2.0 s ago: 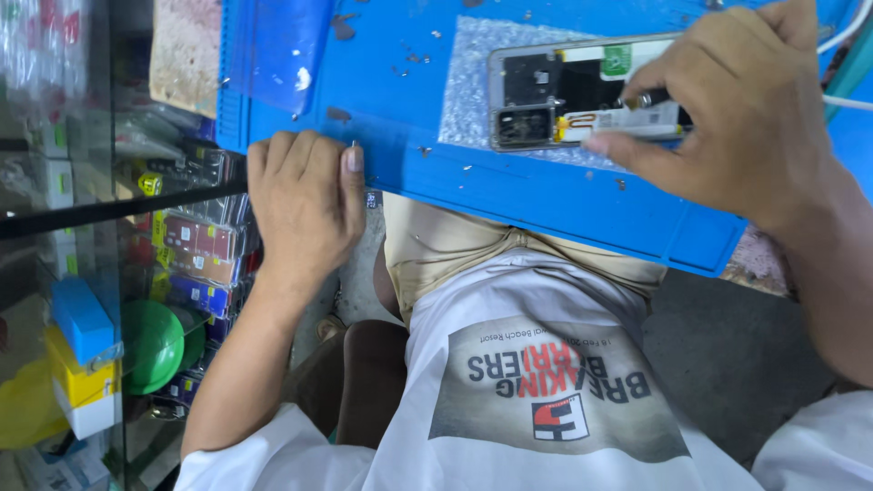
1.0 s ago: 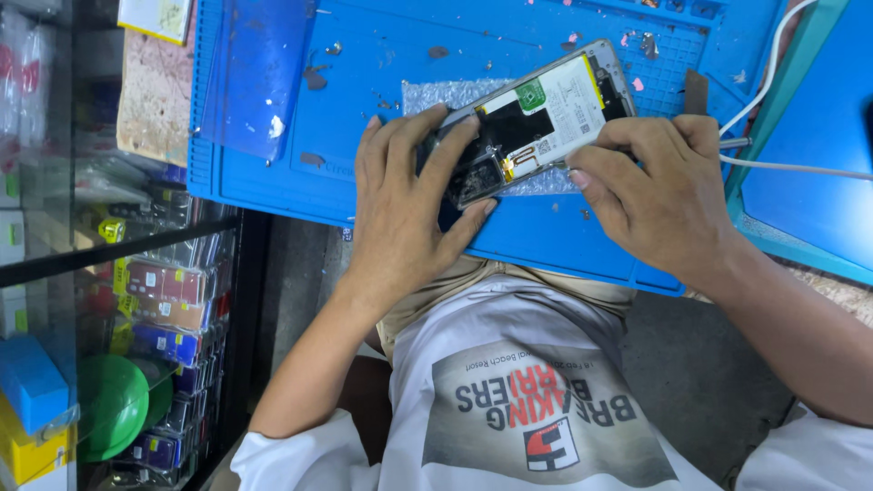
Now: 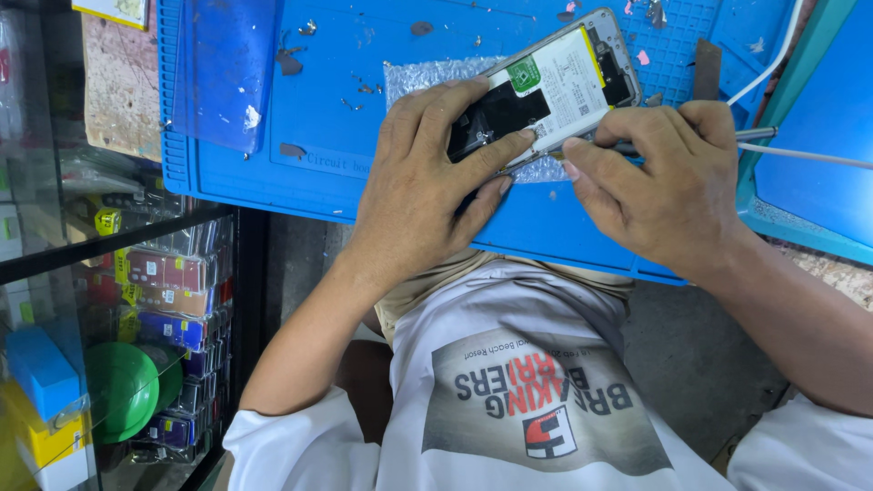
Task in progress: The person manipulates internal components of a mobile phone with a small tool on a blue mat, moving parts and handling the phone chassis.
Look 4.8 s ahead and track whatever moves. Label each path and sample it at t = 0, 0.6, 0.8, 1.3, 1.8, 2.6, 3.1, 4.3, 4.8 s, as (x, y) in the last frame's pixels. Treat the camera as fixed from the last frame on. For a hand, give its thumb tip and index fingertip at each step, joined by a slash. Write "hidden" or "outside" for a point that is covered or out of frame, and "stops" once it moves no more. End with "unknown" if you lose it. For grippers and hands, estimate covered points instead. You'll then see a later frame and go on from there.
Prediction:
opened smartphone with exposed battery: (535, 98) (537, 95) (536, 95) (539, 97) (539, 106) (519, 95) (519, 95) (487, 110) (496, 108)
metal precision craft knife: (652, 145) (646, 149) (648, 151) (649, 155) (679, 170) (681, 160) (694, 200) (653, 108) (630, 105)
bubble wrap sheet: (488, 120) (488, 120) (488, 120) (488, 120) (488, 120) (488, 120) (488, 120) (456, 152) (463, 125)
left hand: (505, 184)/(526, 139) (506, 186)/(529, 142) (506, 185)/(527, 142) (506, 187)/(529, 137) (526, 183)/(524, 159) (385, 133)/(371, 128) (488, 253)/(492, 208) (488, 208)/(428, 120) (468, 198)/(425, 89)
right hand: (569, 171)/(564, 152) (558, 173)/(551, 160) (557, 173)/(550, 157) (565, 177)/(562, 165) (581, 166)/(601, 147) (579, 161)/(592, 149) (578, 201)/(619, 184) (547, 161)/(592, 96) (530, 152)/(538, 144)

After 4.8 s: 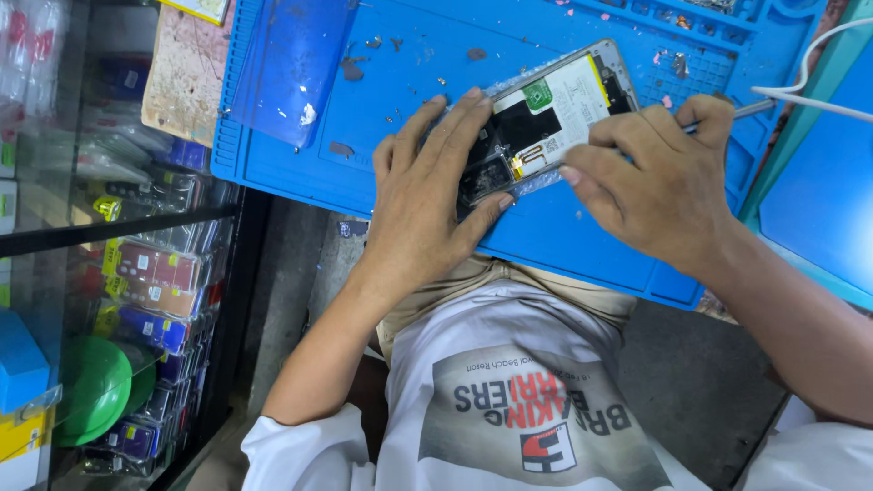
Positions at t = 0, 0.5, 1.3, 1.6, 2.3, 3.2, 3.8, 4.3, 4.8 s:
opened smartphone with exposed battery: (537, 130) (558, 117) (564, 111) (566, 110) (558, 114) stops
metal precision craft knife: (662, 136) (671, 141) (672, 149) (673, 154) (691, 143) (686, 140) (697, 142) stops
bubble wrap sheet: (525, 134) (543, 127) (532, 137) stops
left hand: (504, 207)/(483, 103) (499, 202)/(476, 97) (505, 203)/(481, 106) (505, 201)/(482, 104) (510, 202)/(533, 158) (534, 181)/(525, 153) (511, 192)/(517, 155) (514, 190)/(534, 164) (510, 185)/(520, 151)
right hand: (565, 170)/(575, 163) (569, 171)/(583, 170) (561, 173)/(575, 172) (566, 170)/(573, 176) (607, 162)/(618, 168) (596, 165)/(616, 171) (606, 168)/(617, 174) stops

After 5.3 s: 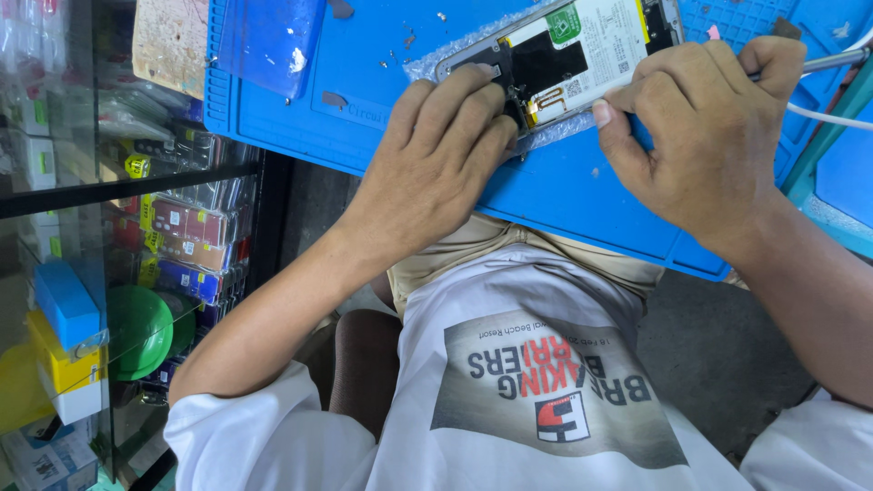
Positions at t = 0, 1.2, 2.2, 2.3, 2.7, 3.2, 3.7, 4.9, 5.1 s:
opened smartphone with exposed battery: (563, 57) (567, 58) (563, 61) (561, 60) (567, 57) (570, 61) (575, 67) (574, 62) (544, 66)
metal precision craft knife: (737, 80) (741, 80) (735, 84) (736, 84) (743, 84) (751, 86) (682, 106) (641, 123) (673, 100)
bubble wrap sheet: (527, 82) (527, 82) (527, 82) (527, 82) (527, 82) (527, 82) (544, 97) (526, 84) (526, 84)
left hand: (492, 154)/(494, 119) (492, 149)/(504, 111) (482, 165)/(499, 138) (495, 165)/(502, 134) (501, 145)/(518, 95) (298, 187)/(280, 178) (493, 178)/(469, 48) (488, 162)/(473, 71) (481, 169)/(471, 96)
right hand: (629, 127)/(643, 134) (635, 128)/(644, 134) (641, 130)/(653, 139) (640, 131)/(656, 139) (640, 130)/(657, 140) (646, 133)/(656, 133) (572, 137)/(588, 144) (567, 138)/(581, 135) (592, 116)/(610, 117)

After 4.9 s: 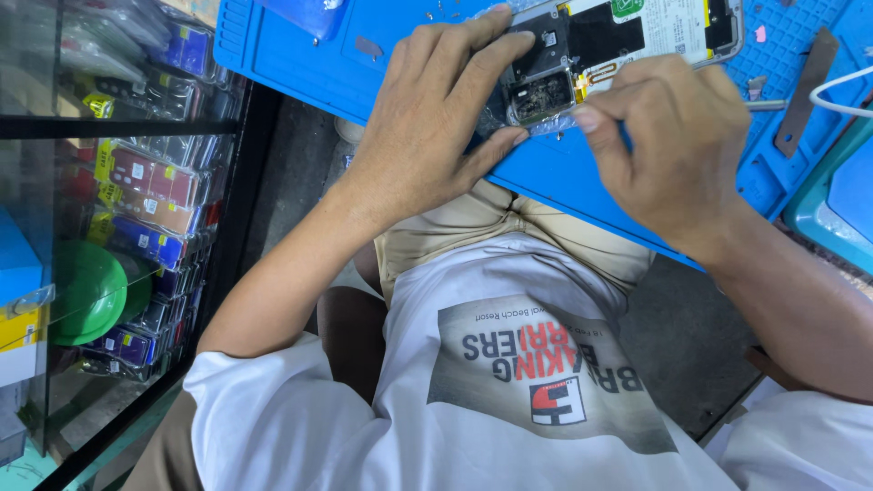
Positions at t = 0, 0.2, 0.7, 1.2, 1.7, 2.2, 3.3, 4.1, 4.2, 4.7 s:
opened smartphone with exposed battery: (617, 44) (591, 42) (588, 44) (604, 37) (613, 32) (609, 33) (621, 23) (612, 35) stops
metal precision craft knife: (668, 113) (700, 94) (692, 93) (685, 99) (669, 109) (664, 114) (691, 105) (675, 120) (676, 119) (670, 124)
left hand: (511, 141)/(516, 40) (507, 146)/(517, 64) (534, 127)/(531, 83) (508, 146)/outside (524, 147)/outside (524, 149)/outside (528, 146)/outside (526, 152)/outside (529, 153)/(494, 7) (528, 149)/(495, 9)
right hand: (593, 123)/(608, 121) (619, 104)/(636, 107) (598, 99)/(620, 104) (576, 129)/(588, 115) (564, 139)/(577, 125) (555, 138)/(571, 127) (586, 122)/(605, 112) (582, 134)/(600, 125) (582, 131)/(600, 122) (572, 126)/(589, 120)

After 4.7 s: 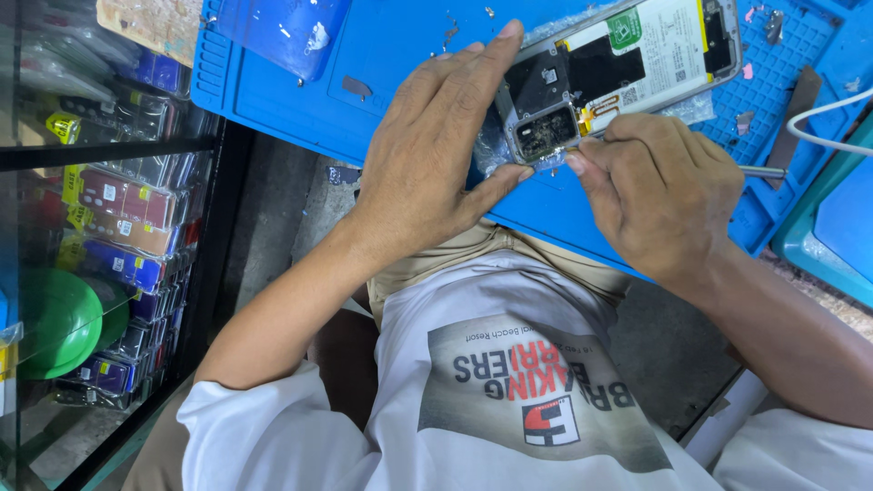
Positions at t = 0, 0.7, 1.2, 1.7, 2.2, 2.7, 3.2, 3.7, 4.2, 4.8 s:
opened smartphone with exposed battery: (618, 68) (607, 71) (598, 58) (600, 47) (604, 47) (603, 46) (627, 56) (619, 50) (618, 54) (624, 49)
metal precision craft knife: (671, 161) (657, 147) (691, 130) (722, 113) (716, 111) (722, 115) (708, 114) (705, 115) (764, 45) (725, 69)
left hand: (526, 179)/(498, 45) (540, 172)/(546, 106) (535, 153)/(546, 131) (540, 121)/(520, 102) (474, 99)/(479, 73) (413, 135)/(402, 89) (520, 144)/(535, 20) (509, 141)/(526, 10) (513, 149)/(522, 16) (519, 148)/(529, 17)
right hand: (571, 158)/(590, 153) (573, 136)/(598, 135) (606, 124)/(618, 116) (642, 96)/(651, 78) (648, 104)/(649, 86) (647, 109)/(661, 95) (591, 126)/(603, 120) (578, 118)/(596, 114) (626, 111)/(617, 103) (616, 112)/(606, 106)

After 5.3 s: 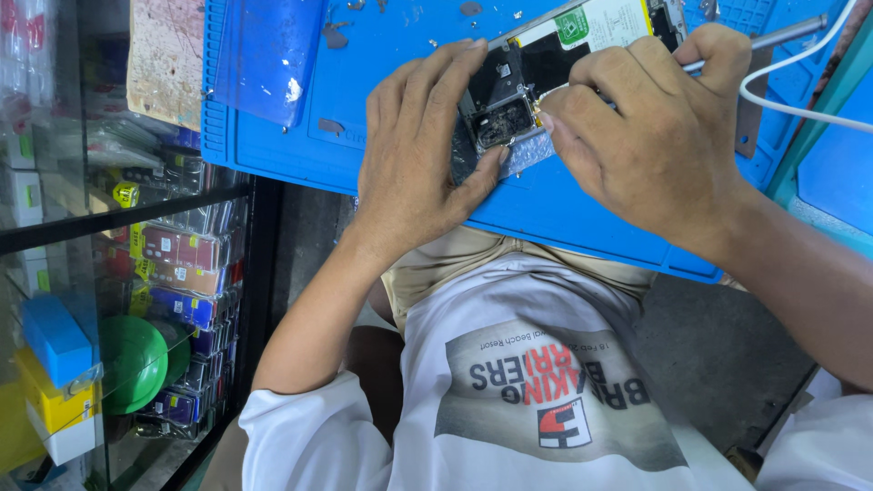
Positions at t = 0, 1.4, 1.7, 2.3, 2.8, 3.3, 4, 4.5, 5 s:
opened smartphone with exposed battery: (569, 65) (526, 62) (516, 67) (513, 64) (515, 65) (523, 71) (515, 75) (520, 80) (472, 113)
metal precision craft knife: (685, 70) (677, 107) (672, 103) (674, 108) (664, 100) (656, 97) (650, 118) (696, 105) (688, 29)
bubble wrap sheet: (546, 104) (542, 89) (536, 95) (532, 99) (531, 114) stops
left hand: (497, 157)/(471, 54) (541, 178)/(472, 105) (550, 186)/(469, 121) (529, 187)/(472, 120) (530, 186)/(473, 119) (529, 191)/(477, 126) (535, 197)/(489, 127) (559, 122)/outside (511, 163)/(369, 37)
right hand: (581, 128)/(575, 128) (563, 138)/(573, 143) (569, 135)/(584, 144) (561, 143)/(577, 154) (560, 149)/(574, 155) (553, 163)/(579, 157) (571, 163)/(563, 146) (591, 126)/(609, 112) (627, 35)/(621, 14)

